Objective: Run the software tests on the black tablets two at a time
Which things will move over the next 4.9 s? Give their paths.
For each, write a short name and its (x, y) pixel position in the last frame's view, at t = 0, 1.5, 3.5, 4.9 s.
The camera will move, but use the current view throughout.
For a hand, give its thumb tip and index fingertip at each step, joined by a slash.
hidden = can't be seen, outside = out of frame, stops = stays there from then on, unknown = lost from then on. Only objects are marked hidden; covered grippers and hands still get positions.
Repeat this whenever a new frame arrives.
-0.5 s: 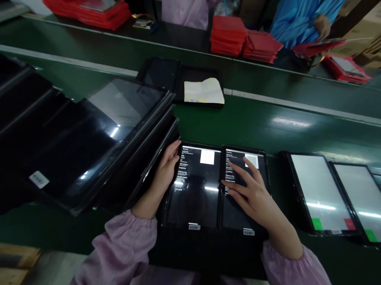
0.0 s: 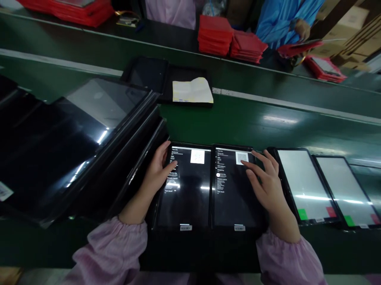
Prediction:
black tablet in tray: (186, 188) (186, 188) (182, 199) hidden
black tablet in tray: (236, 188) (236, 188) (211, 174) hidden
left hand: (176, 160)/(170, 141) (169, 163)/(167, 148) (147, 181)/(168, 186) (213, 197)/(215, 202)
right hand: (248, 169)/(239, 161) (245, 176)/(234, 171) (208, 181)/(206, 165) unknown

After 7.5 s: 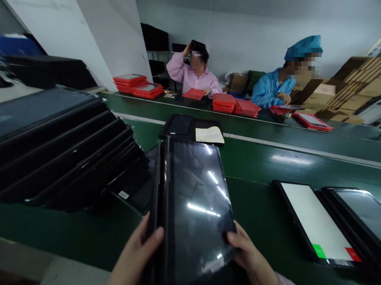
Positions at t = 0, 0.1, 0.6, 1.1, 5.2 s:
black tablet in tray: (158, 206) (171, 210) (205, 223) (199, 218) (201, 210)
black tablet in tray: (198, 206) (212, 216) (263, 232) (253, 223) (251, 216)
left hand: (164, 230)/(155, 212) (178, 233)/(170, 218) (185, 211)/(182, 202) (224, 194)/(222, 180) (182, 222)/(175, 208)
right hand: (225, 232)/(207, 213) (234, 246)/(216, 222) (275, 225)/(272, 220) (264, 207)/(266, 198) (264, 256)/(253, 250)

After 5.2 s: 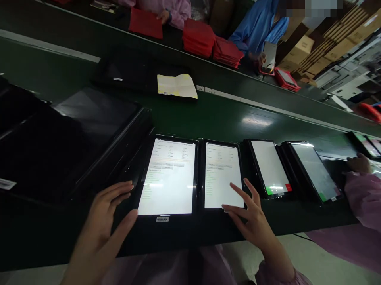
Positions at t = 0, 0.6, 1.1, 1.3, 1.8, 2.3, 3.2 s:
left hand: (138, 198)/(130, 181) (156, 205)/(130, 173) (158, 204)/(136, 171) (154, 191)/(131, 167) (129, 189)/(121, 194) (139, 192)/(136, 180) (122, 197)/(121, 189)
right hand: (231, 207)/(222, 204) (231, 207)/(221, 210) (236, 210)/(224, 214) (233, 207)/(224, 212) (231, 198)/(220, 196) (217, 203)/(208, 203) (228, 197)/(217, 197)

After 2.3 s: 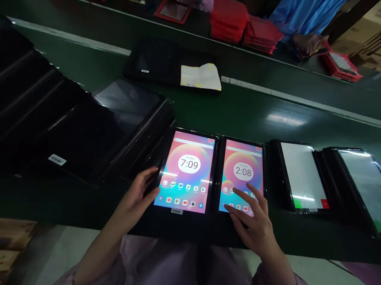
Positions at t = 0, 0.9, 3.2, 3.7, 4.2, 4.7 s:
left hand: (158, 183)/(155, 171) (143, 185)/(143, 178) unknown
right hand: (234, 208)/(223, 206) (247, 204)/(235, 202) (238, 184)/(227, 178) (264, 177)/(253, 171) (259, 176)/(249, 170) (201, 168)/(193, 162)

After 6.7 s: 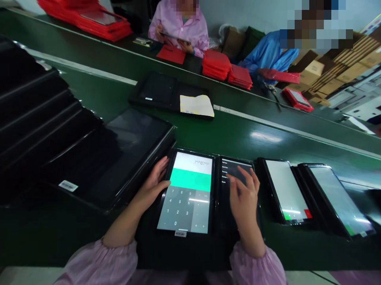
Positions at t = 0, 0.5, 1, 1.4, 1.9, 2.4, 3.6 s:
left hand: (170, 178)/(167, 156) (171, 171)/(169, 154) (178, 162)/(174, 151) (177, 162)/(174, 152) (175, 162)/(174, 151) (176, 165)/(174, 151) (177, 158)/(174, 151)
right hand: (229, 179)/(220, 175) (257, 180)/(250, 174) (264, 182)/(258, 176) (249, 192)/(238, 187) (228, 199)/(218, 193) (252, 190)/(241, 185) (254, 187)/(242, 183)

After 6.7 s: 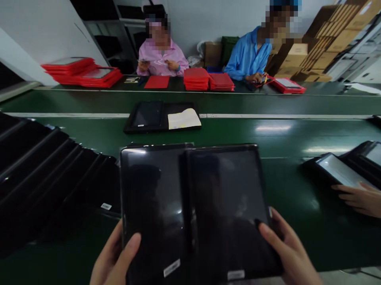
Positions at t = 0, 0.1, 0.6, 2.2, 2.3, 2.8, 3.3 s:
black tablet in tray: (155, 214) (172, 208) (189, 206) (185, 206) (185, 203) (186, 199) (186, 199)
black tablet in tray: (233, 210) (252, 209) (244, 200) (241, 199) (239, 193) (237, 188) (237, 188)
left hand: (137, 220)/(134, 210) (144, 212)/(142, 205) (178, 202)/(177, 186) (155, 198)/(163, 191) (154, 196)/(163, 188) (172, 188)/(161, 177) (155, 211)/(157, 203)
right hand: (257, 218)/(250, 206) (271, 209)/(265, 197) (261, 198)/(261, 185) (256, 179)/(252, 163) (254, 175)/(248, 161) (258, 187)/(249, 184) (258, 193)/(247, 182)

